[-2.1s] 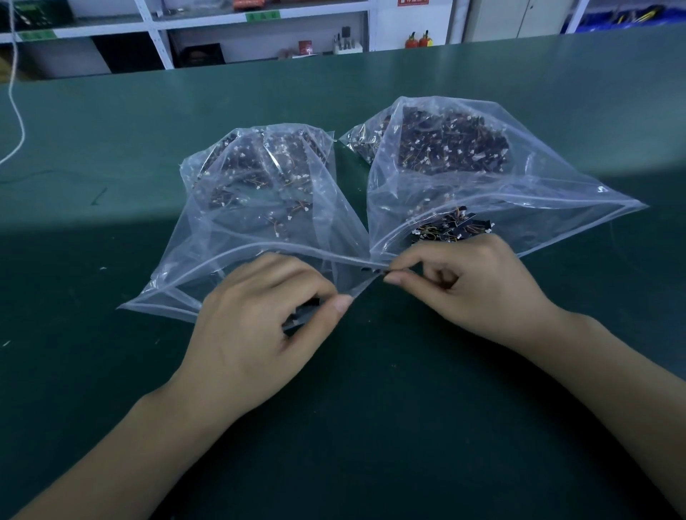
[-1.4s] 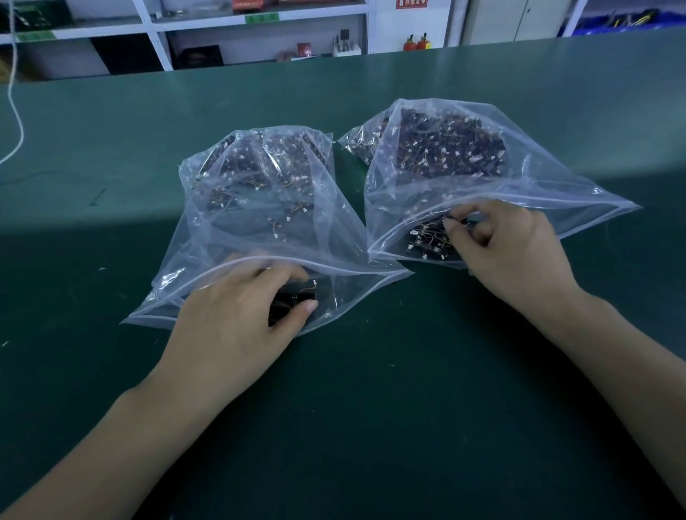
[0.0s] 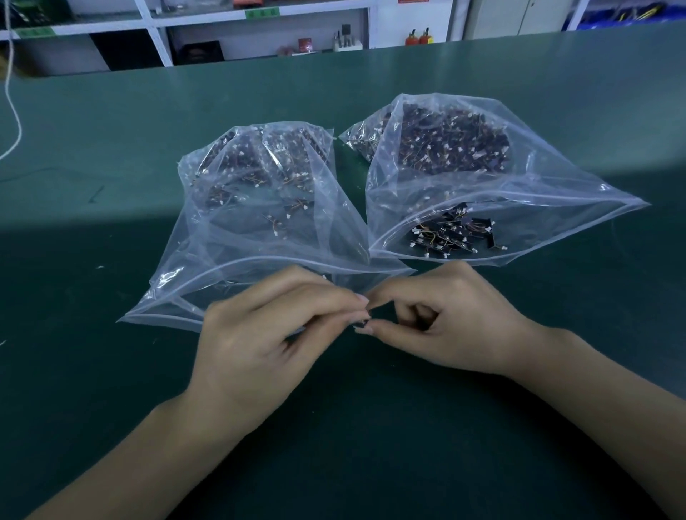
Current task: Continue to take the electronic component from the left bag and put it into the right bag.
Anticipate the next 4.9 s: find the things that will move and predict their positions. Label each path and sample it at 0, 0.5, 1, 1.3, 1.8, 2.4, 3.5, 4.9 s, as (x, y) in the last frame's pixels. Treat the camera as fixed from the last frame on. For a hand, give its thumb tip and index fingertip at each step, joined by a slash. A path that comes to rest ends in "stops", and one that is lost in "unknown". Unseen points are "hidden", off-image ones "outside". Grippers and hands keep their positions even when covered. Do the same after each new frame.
small black wired electronic component: (361, 321) (361, 309) (360, 293) (356, 294) (354, 292) (358, 288) (359, 300) (444, 222)
right hand: (365, 320)/(360, 309) (368, 306)/(368, 307) (372, 290)/(366, 284) (373, 288)/(372, 285) (375, 286)/(376, 285) (377, 283)/(373, 281) (372, 291)/(373, 294) (441, 220)/(438, 218)

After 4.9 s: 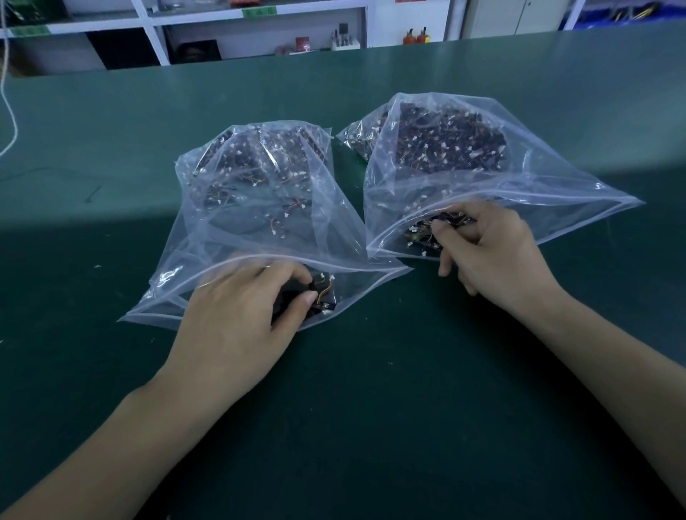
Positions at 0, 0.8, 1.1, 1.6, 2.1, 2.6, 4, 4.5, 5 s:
small black wired electronic component: hidden (328, 301) (324, 308) (344, 315) (346, 326) (355, 300) (355, 296) (378, 265) (449, 215)
left hand: (307, 297)/(303, 292) (335, 313)/(326, 296) (331, 313)/(321, 308) (349, 312)/(347, 311) (367, 336)/(345, 318) (344, 311)/(350, 288) (347, 306)/(348, 277) (335, 289)/(304, 317) (327, 286)/(294, 318)
right hand: (438, 218)/(435, 217) (422, 253)/(414, 264) (411, 262)/(399, 276) (377, 279)/(367, 284) (363, 299)/(348, 285) (367, 293)/(362, 289) (367, 297)/(368, 292) (388, 265)/(396, 266) (447, 207)/(441, 216)

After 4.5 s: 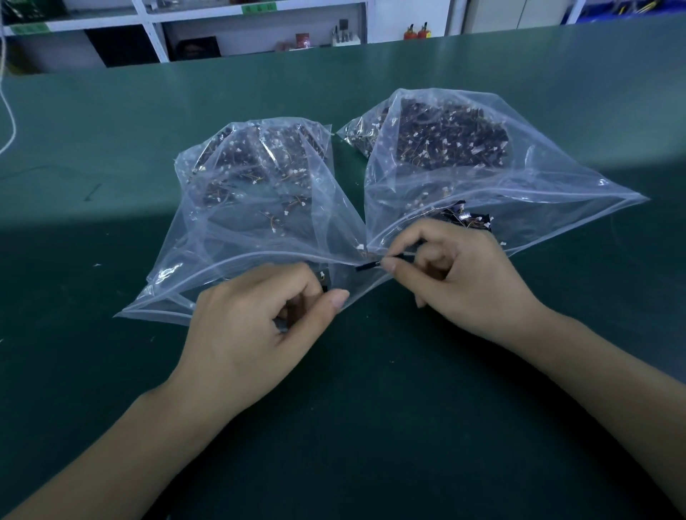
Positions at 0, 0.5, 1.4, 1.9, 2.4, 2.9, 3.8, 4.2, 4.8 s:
small black wired electronic component: (377, 263) (449, 213) hidden hidden hidden hidden hidden hidden hidden
small black wired electronic component: hidden hidden hidden hidden (336, 302) (357, 290) (357, 297) (355, 293) (413, 255)
left hand: (334, 287)/(303, 316) (326, 284)/(293, 316) (328, 311)/(318, 292) (325, 308)/(328, 275) (345, 300)/(342, 296) (343, 295)/(342, 279) (344, 297)/(331, 299) (343, 300)/(332, 299) (338, 297)/(316, 321)
right hand: (387, 263)/(396, 264) (447, 204)/(442, 213) (421, 249)/(413, 247) (423, 243)/(411, 248) (374, 296)/(367, 258) (377, 284)/(374, 277) (373, 287)/(373, 287) (376, 282)/(371, 282) (420, 258)/(430, 265)

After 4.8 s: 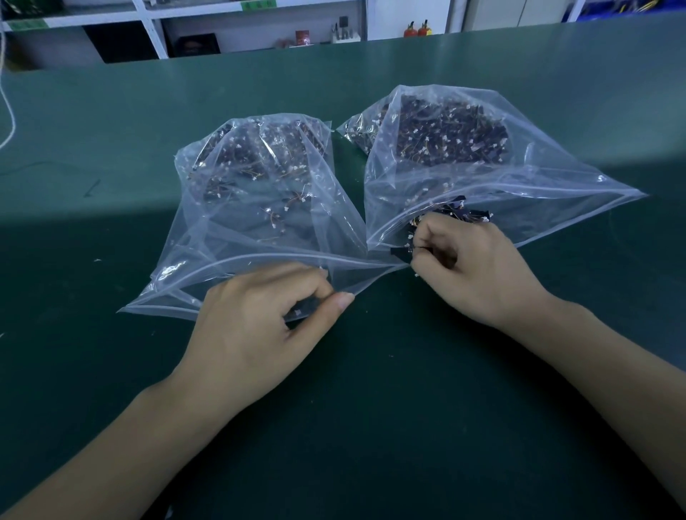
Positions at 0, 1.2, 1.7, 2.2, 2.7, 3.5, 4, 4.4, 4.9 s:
small black wired electronic component: hidden (328, 288) (349, 295) (359, 280) (357, 288) (357, 288) (385, 249) (444, 211) hidden
left hand: (339, 291)/(316, 316) (320, 287)/(326, 287) (341, 289)/(353, 276) (336, 285)/(343, 275) (340, 289)/(338, 289) (338, 291)/(339, 290) (331, 282)/(292, 312) (323, 286)/(298, 301) (318, 303)/(279, 283)
right hand: (419, 254)/(430, 260) (414, 238)/(434, 254) (364, 313)/(358, 288) (377, 271)/(376, 274) (369, 280)/(366, 270) (372, 279)/(378, 278) (396, 249)/(403, 251) (441, 214)/(438, 213) (467, 201)/(467, 222)

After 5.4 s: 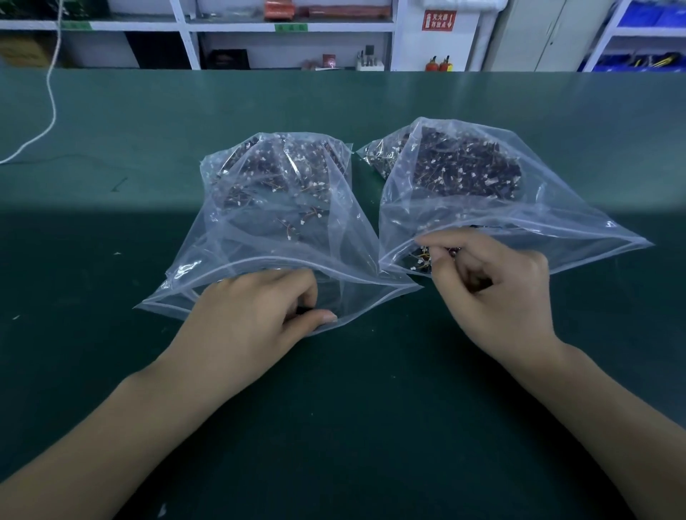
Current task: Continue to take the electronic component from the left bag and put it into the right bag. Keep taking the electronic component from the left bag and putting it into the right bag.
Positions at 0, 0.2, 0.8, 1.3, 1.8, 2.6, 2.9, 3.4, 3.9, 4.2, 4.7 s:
small black wired electronic component: hidden (338, 303) (364, 304) (365, 307) (368, 309) (449, 243) hidden hidden hidden hidden hidden
left hand: (330, 317)/(296, 316) (345, 301)/(309, 309) (362, 318)/(348, 299) (351, 305)/(342, 302) (351, 305)/(342, 304) (337, 295)/(298, 325) (328, 288)/(321, 284) (305, 260)/(289, 218) (335, 205)/(318, 176) (336, 200)/(320, 177) (342, 197)/(318, 169)
right hand: (441, 246)/(423, 237) (418, 262)/(401, 255) (387, 290)/(383, 278) (384, 297)/(389, 294) (383, 301)/(385, 298) (454, 244)/(460, 246) (482, 240)/(470, 232) (445, 248)/(431, 244) stops

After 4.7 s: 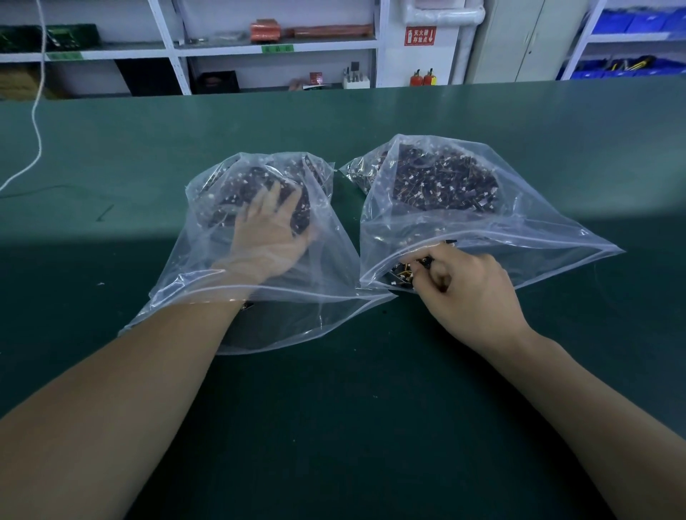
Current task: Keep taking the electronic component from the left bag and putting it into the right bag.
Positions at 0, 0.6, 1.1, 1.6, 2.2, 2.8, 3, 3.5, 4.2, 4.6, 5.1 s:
handful of black wired components: hidden hidden (294, 213) (299, 223) (274, 319) (275, 332) stops
small black wired electronic component: hidden hidden hidden hidden hidden hidden (300, 320) (306, 311) (344, 322) (351, 314) (361, 297)
left hand: (324, 217)/(300, 190) (323, 223)/(307, 191) (325, 219)/(298, 215) (322, 232)/(303, 216) (299, 313)/(305, 290) (294, 326)/(298, 331) (306, 320)/(308, 317) (311, 309)/(308, 305) (334, 328)/(339, 316) (327, 329)/(338, 290) (312, 316)/(320, 306)
right hand: (421, 266)/(406, 262) (418, 269)/(405, 267) (417, 270)/(404, 266) (416, 270)/(403, 267) (410, 276)/(398, 272) (402, 285)/(376, 283) (400, 283)/(376, 284) (383, 297)/(360, 290) (357, 321)/(357, 316) (361, 318)/(364, 311) (371, 299)/(380, 307)

